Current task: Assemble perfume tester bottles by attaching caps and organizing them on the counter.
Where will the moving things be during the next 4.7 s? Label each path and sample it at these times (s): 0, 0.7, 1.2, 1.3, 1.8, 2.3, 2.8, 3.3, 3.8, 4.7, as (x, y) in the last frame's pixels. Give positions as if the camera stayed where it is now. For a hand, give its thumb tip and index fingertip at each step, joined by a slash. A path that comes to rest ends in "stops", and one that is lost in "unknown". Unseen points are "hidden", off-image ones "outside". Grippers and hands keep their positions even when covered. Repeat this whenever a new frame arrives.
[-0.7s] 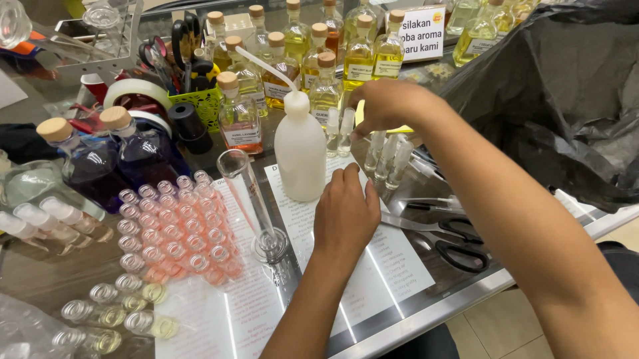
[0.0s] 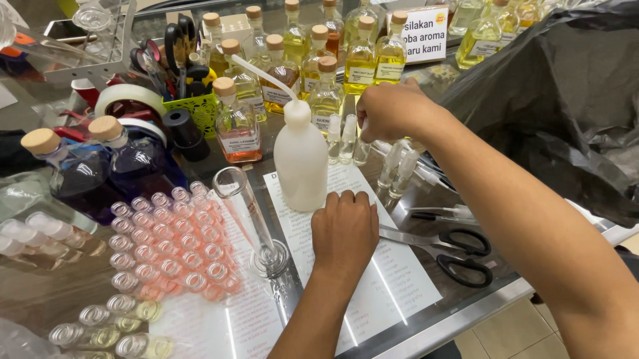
pair of small clear spray bottles: (397, 168) (397, 168) (375, 161) (357, 155) (344, 156) (345, 151) (345, 151) (342, 149) stops
left hand: (370, 208)/(360, 207) (371, 206)/(360, 212) (370, 207)/(359, 211) (371, 208)/(360, 212) (373, 210)/(360, 214) (369, 206)/(356, 204) (370, 207)/(356, 206) (369, 207)/(356, 208) (370, 207)/(356, 208) (371, 199)/(359, 192)
right hand: (367, 137)/(364, 130) (400, 127)/(398, 121) (374, 161)/(366, 150) (360, 154)/(349, 143) (351, 150)/(338, 143) (367, 138)/(359, 116) (359, 165)/(364, 127) (360, 161)/(359, 131) (361, 153)/(366, 123) (391, 164)/(397, 154)

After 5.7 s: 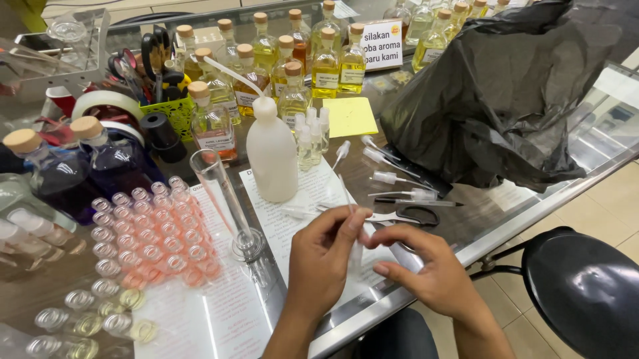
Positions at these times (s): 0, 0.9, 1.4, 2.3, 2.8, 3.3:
black-handled scissors: (399, 216) (420, 207) (455, 224) (331, 298) stops
left hand: (359, 214)/(372, 218) (302, 258)/(313, 272) (293, 250)/(301, 265) (315, 257)/(313, 274) (317, 256)/(314, 277) (318, 254)/(318, 277)
right hand: (375, 265)/(372, 244) (445, 225)/(451, 220) (447, 259)/(439, 248) (323, 334)/(325, 342) (318, 334)/(320, 345) (321, 329)/(327, 342)

